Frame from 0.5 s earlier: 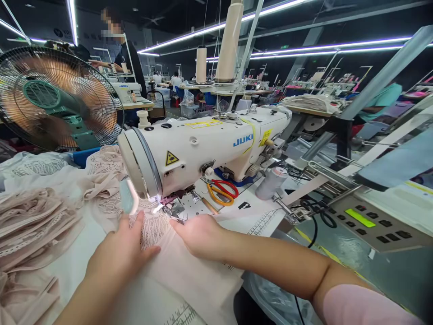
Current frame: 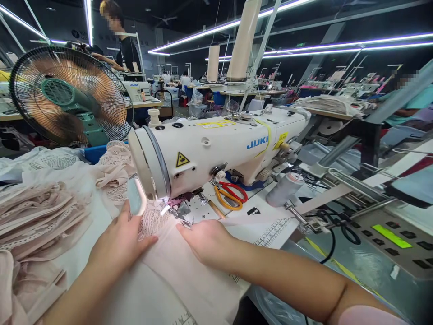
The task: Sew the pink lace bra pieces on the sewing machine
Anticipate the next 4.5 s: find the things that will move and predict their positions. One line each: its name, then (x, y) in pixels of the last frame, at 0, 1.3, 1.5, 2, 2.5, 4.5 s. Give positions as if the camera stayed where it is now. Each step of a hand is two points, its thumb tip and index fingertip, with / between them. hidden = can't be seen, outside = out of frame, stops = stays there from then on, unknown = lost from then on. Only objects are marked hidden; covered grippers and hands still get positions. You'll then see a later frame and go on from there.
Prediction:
pink lace bra piece: (149, 224) (142, 216) (143, 215) (132, 205) (128, 203) (109, 258)
left hand: (151, 231)/(140, 206) (178, 281)/(189, 258) (171, 270)/(182, 254) (161, 255)/(171, 247) (172, 268)/(184, 251) (126, 206)/(119, 199)
right hand: (199, 246)/(179, 225) (220, 264)/(207, 264) (215, 259)/(201, 258) (208, 253)/(192, 249) (202, 248)/(188, 242) (197, 247)/(176, 236)

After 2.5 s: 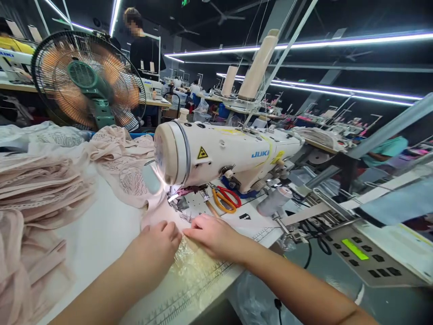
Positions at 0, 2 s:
pink lace bra piece: (135, 188) (112, 234)
left hand: (169, 253)/(180, 240) (134, 190)/(127, 182)
right hand: (197, 239)/(185, 233) (193, 238)/(174, 226)

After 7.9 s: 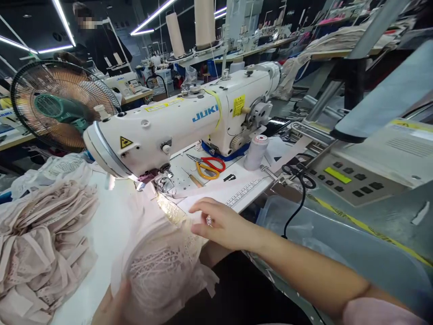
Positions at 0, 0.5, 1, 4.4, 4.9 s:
pink lace bra piece: (159, 257) (168, 267) (173, 267) (175, 247) (175, 245)
right hand: (189, 239)/(189, 229) (177, 245)/(191, 245) (176, 245)/(187, 248) unknown

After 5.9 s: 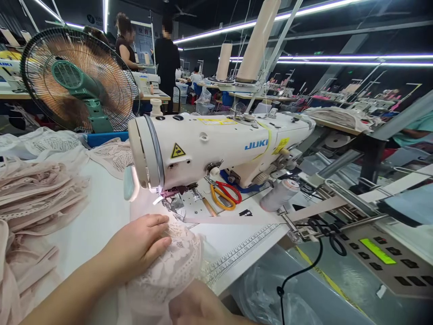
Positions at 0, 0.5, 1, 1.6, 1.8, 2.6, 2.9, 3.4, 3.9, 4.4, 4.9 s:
pink lace bra piece: (166, 266) (166, 260) (155, 261) (137, 258) (139, 248) (142, 250) (142, 248) (141, 251) (138, 247) (130, 254) (142, 244)
left hand: (166, 237)/(171, 230) (171, 234)/(169, 226) (166, 224)/(162, 216) (137, 236)/(159, 225) (153, 253)/(167, 242) (156, 238)/(172, 231) (152, 232)/(168, 225) (141, 221)/(162, 214) (128, 209)/(147, 200) (160, 232)/(152, 238) (136, 229)/(157, 216)
right hand: outside/(147, 292) outside/(135, 278) unknown

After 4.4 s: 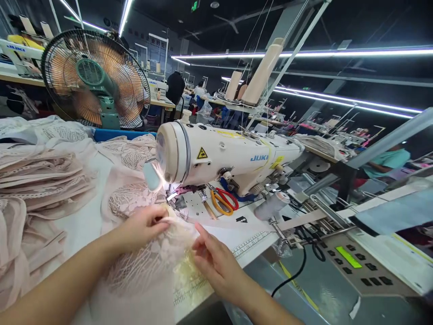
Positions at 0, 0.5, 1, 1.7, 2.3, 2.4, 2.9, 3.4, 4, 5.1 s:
pink lace bra piece: (141, 242) (148, 237) (156, 235) (155, 232) (153, 224) (151, 221) (150, 211) (152, 205) (147, 200) (138, 184)
left hand: (169, 225)/(161, 230) (143, 221)/(162, 213) (153, 219)/(163, 211) (159, 212)/(158, 210) (146, 241)/(146, 204) (142, 235)/(144, 200) (139, 208)/(143, 185) unknown
right hand: (195, 259)/(191, 226) (179, 244)/(171, 243) (187, 232)/(177, 229) (182, 225)/(180, 225) (189, 234)/(179, 226) (190, 233)/(177, 222) (188, 238)/(173, 210) (193, 241)/(178, 221) (212, 260)/(201, 255) (192, 234)/(180, 226)

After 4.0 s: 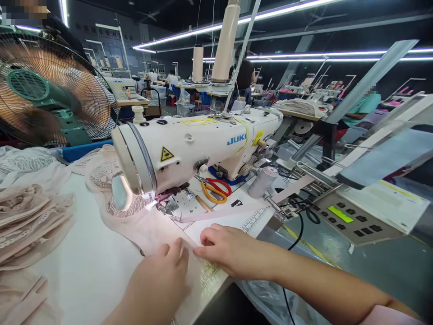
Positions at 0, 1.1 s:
pink lace bra piece: (132, 217) (117, 203)
left hand: (178, 280)/(186, 253) (141, 239)/(158, 228)
right hand: (213, 258)/(201, 256) (189, 237)/(174, 231)

